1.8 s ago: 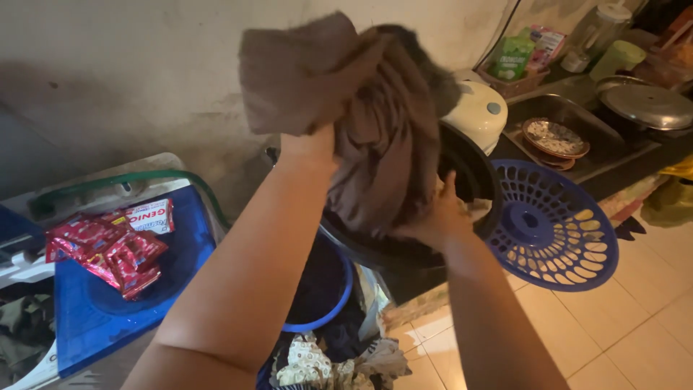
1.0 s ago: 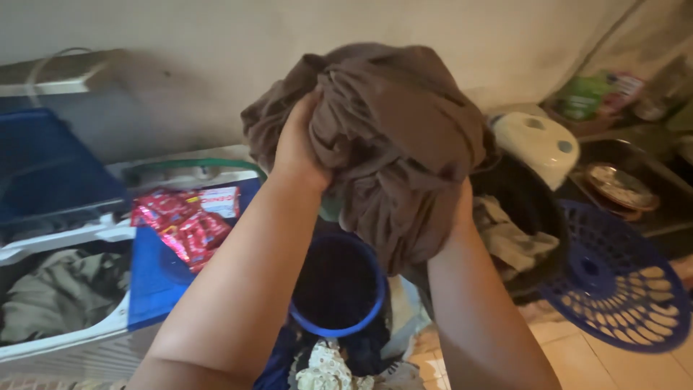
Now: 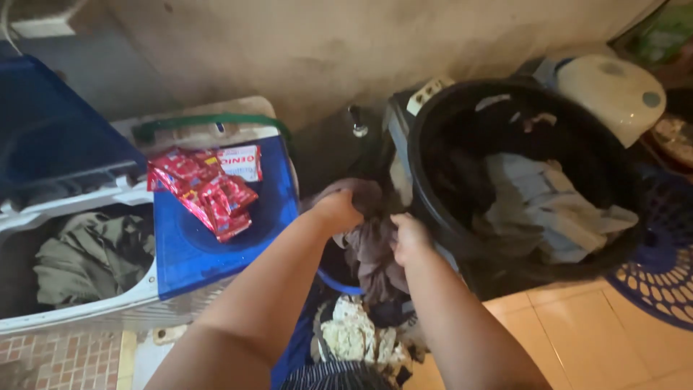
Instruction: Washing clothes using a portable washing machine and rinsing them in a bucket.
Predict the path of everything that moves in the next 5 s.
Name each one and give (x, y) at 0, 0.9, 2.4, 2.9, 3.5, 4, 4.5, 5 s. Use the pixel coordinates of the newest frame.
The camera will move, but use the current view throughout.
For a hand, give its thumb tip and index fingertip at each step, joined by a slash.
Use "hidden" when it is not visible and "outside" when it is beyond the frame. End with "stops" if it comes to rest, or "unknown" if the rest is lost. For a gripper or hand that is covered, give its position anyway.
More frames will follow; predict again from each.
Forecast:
brown garment: (370, 233) (368, 292) stops
dark purple-grey garment: (463, 179) (463, 179) (467, 178) (521, 152) (519, 113) (379, 103) (330, 176) (357, 253)
left hand: (359, 219)/(356, 206) (491, 142)/(490, 127) (464, 202)/(467, 185) (510, 144)/(515, 121) (476, 86)/(477, 30) (348, 164)/(348, 150) (305, 171)/(306, 151) (325, 171)/(329, 155)
right hand: (394, 214)/(387, 210) (572, 148)/(575, 135) (549, 196)/(554, 181) (532, 185)/(570, 148) (564, 98)/(517, 75) (426, 81)/(393, 66) (336, 162)/(344, 151) (347, 173)/(354, 159)

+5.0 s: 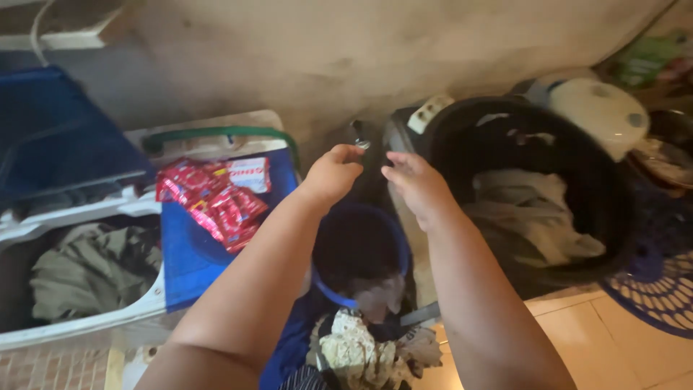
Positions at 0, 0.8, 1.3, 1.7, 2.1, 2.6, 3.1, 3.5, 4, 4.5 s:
beige garment: (527, 217) (500, 193) (523, 174) (517, 127) (473, 75) (438, 34) (444, 49) (374, 132) (374, 263) (374, 263)
left hand: (360, 168)/(362, 151) (509, 187)/(511, 161) (515, 206)/(510, 138) (529, 142)/(537, 116) (518, 125)/(526, 94) (451, 111)/(454, 65) (355, 146)/(358, 142) (339, 126)/(338, 121) (367, 150)/(362, 140) (449, 140)/(444, 125)
right hand: (387, 170)/(391, 155) (516, 200)/(545, 184) (595, 168)/(597, 156) outside/(675, 92) (543, 179)/(592, 113) (594, 51)/(574, 19) (471, 67)/(518, 27) (393, 157)/(418, 115) (393, 189)/(400, 158) (476, 169)/(494, 144)

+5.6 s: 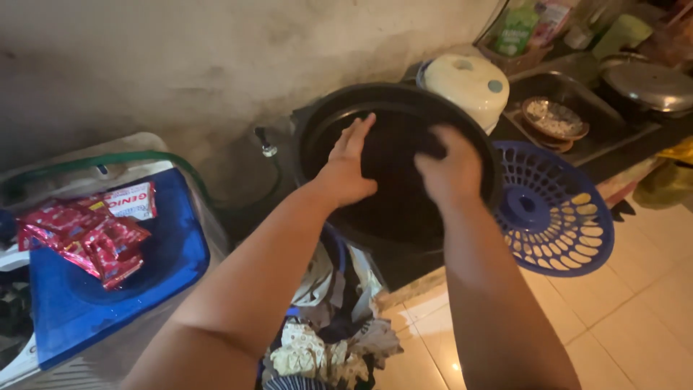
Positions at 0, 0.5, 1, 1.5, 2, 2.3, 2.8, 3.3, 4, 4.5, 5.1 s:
black garment: (398, 173) (425, 82) (255, 85) (218, 152) (249, 144) (305, 265) stops
left hand: (375, 184)/(368, 116) (361, 170)/(338, 89) (269, 198)/(274, 148) (196, 206)/(205, 192) (185, 188)/(184, 177) (193, 192)/(189, 176) (252, 188)/(251, 168) (302, 212)/(301, 184) (212, 316)/(212, 280) outside/(76, 357) outside
right hand: (420, 161)/(432, 132) (555, 7)/outside (341, 61)/outside (238, 150)/(256, 109) (240, 197)/(231, 159) (265, 258)/(270, 236) (258, 213)/(268, 194) (362, 231)/(386, 203) (278, 347)/(318, 304) outside/(252, 336) outside

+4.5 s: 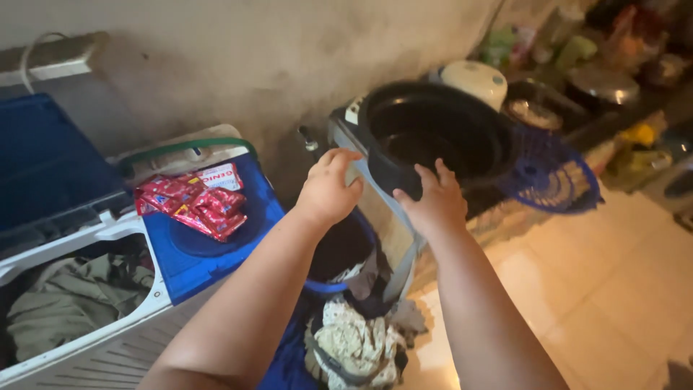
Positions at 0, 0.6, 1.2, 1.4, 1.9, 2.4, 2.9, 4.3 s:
left hand: (361, 179)/(358, 153) (310, 173)/(297, 117) (282, 176)/(270, 120) (277, 183)/(263, 127) (293, 203)/(276, 150) (305, 219)/(283, 172) (314, 270)/(305, 236) (327, 377)/(320, 329)
right hand: (396, 193)/(419, 163) (376, 169)/(408, 125) (360, 181)/(394, 141) (360, 190)/(391, 152) (367, 203)/(395, 167) (370, 214)/(397, 178) (366, 264)/(374, 239) (356, 354)/(354, 339)

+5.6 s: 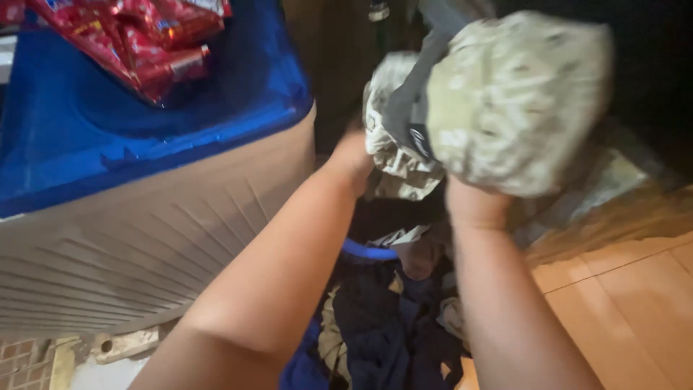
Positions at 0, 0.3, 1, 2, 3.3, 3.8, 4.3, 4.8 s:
cream patterned garment: (482, 108) (401, 177) (342, 243) stops
navy garment: (390, 325) (390, 325) (390, 325) (393, 324) (498, 175) (507, 83) (372, 185) (383, 193)
left hand: (385, 118)/(382, 113) (358, 215)/(350, 191) (363, 278)/(360, 251) (364, 347)/(362, 305) (415, 278)/(392, 192) (382, 78)/(363, 51) (362, 224)/(349, 196) (355, 225)/(357, 211)
right hand: (454, 145)/(492, 113) (402, 238)/(409, 213) (399, 309)/(414, 292) (405, 327)/(399, 323) (544, 174)/(525, 139) (616, 123)/(665, 72) (394, 220)/(392, 188) (374, 251)/(384, 223)

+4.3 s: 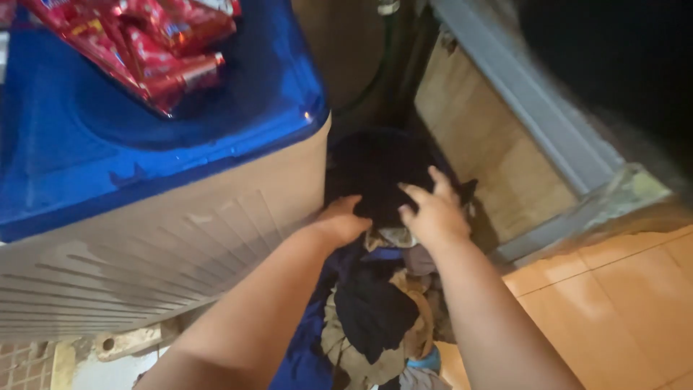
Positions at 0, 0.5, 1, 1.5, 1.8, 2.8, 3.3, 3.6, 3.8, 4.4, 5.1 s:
navy garment: (384, 179) (391, 189) (390, 209) (389, 204) (389, 204) (389, 204) (389, 204) (389, 204) (389, 204) (389, 204) hidden
long black garment: (374, 309) (374, 309) (374, 309) (374, 309) (374, 309) (354, 335) (400, 317) (477, 223) (561, 124) (584, 14) (399, 199)
tan garment: (374, 358) (374, 358) (374, 358) (374, 358) (374, 358) (342, 312) (397, 389) stops
left hand: (373, 219)/(358, 191) (362, 221)/(363, 207) (371, 257)/(370, 255) (370, 266)/(369, 245) (319, 330)/(317, 306) (329, 315)/(344, 329) (389, 300)/(401, 281) (400, 239)/(417, 180) (413, 280)/(418, 211) (439, 44)/(451, 38) (382, 277)/(381, 236)
right hand: (407, 214)/(405, 181) (382, 248)/(391, 220) (379, 260)/(381, 260) (397, 262)/(401, 253) (379, 357)/(394, 334) (361, 370)/(356, 340) (389, 345)/(438, 305) (495, 221)/(478, 190) (627, 119)/(553, 87) (642, 37)/outside (396, 249)/(405, 234)

